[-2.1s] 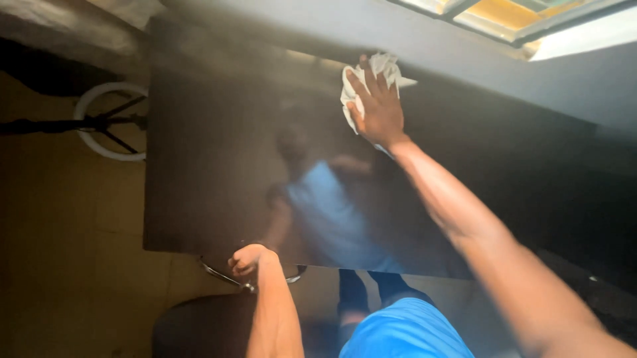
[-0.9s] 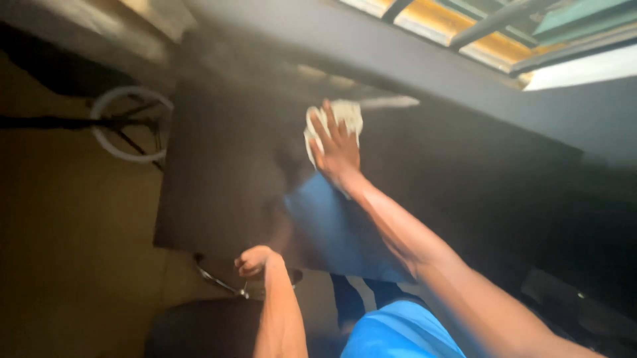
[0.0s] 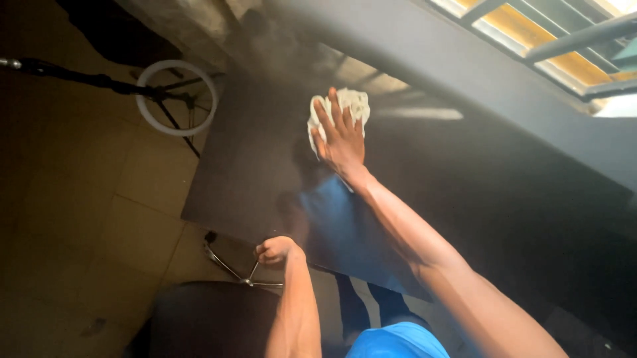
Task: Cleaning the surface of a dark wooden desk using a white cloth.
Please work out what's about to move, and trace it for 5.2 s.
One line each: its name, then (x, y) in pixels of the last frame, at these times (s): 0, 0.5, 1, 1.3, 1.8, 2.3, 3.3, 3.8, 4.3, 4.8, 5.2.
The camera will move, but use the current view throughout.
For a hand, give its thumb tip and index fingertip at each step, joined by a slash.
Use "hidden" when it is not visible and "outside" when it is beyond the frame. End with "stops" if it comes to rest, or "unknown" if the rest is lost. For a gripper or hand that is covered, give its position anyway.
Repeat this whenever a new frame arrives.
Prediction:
white cloth: (338, 118) (336, 123) (335, 139) (310, 120) (330, 106) (310, 64) (336, 73) (326, 73) (304, 60) (330, 77) (294, 107)
left hand: (261, 250)/(260, 252) (249, 213)/(226, 214) (260, 150)/(242, 131) (258, 149)/(240, 128) (255, 146)/(237, 126) (256, 142)/(240, 121) (253, 142)/(234, 121) (248, 145)/(230, 125) stops
right hand: (313, 131)/(317, 102) (316, 136)/(314, 109) (314, 154)/(312, 122) (289, 138)/(287, 107) (307, 122)/(306, 92) (291, 80)/(290, 48) (325, 80)/(307, 56) (317, 75)/(296, 54) (304, 60)/(279, 38) (309, 92)/(301, 66) (289, 139)/(268, 108)

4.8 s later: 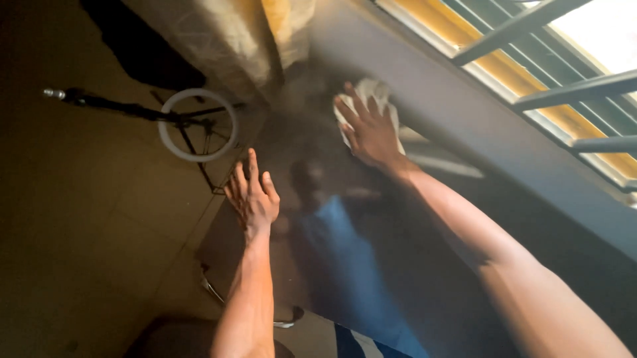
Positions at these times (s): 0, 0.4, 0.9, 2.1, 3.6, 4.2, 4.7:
white cloth: (366, 113) (324, 138) (344, 117) (350, 270) (332, 246) (264, 237) (378, 274)
left hand: (266, 172)/(250, 150) (269, 175)/(254, 151) (269, 173)/(256, 151) (270, 184)/(239, 160) (322, 303)/(266, 281) (335, 321)/(261, 287) (348, 290)/(274, 282)
right hand: (342, 125)/(337, 98) (313, 170)/(297, 136) (313, 136)/(313, 106) (341, 296)/(330, 263) (321, 275)/(313, 245) (259, 264)/(236, 245) (367, 289)/(354, 273)

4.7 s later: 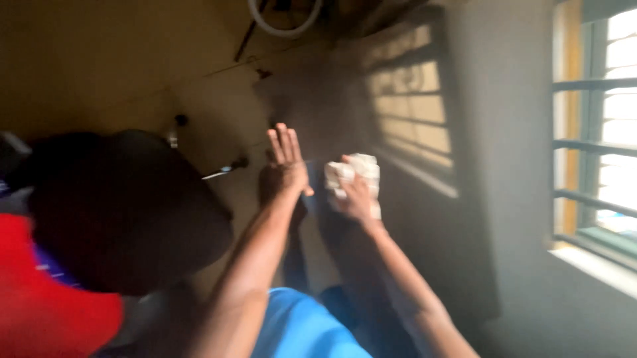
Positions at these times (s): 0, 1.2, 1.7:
white cloth: (353, 181) (355, 80) (400, 92)
left hand: (326, 177)/(276, 135) (321, 203)/(293, 141) (320, 206)/(290, 143)
right hand: (336, 188)/(339, 168) (336, 93)/(344, 83) (369, 112)/(379, 92)

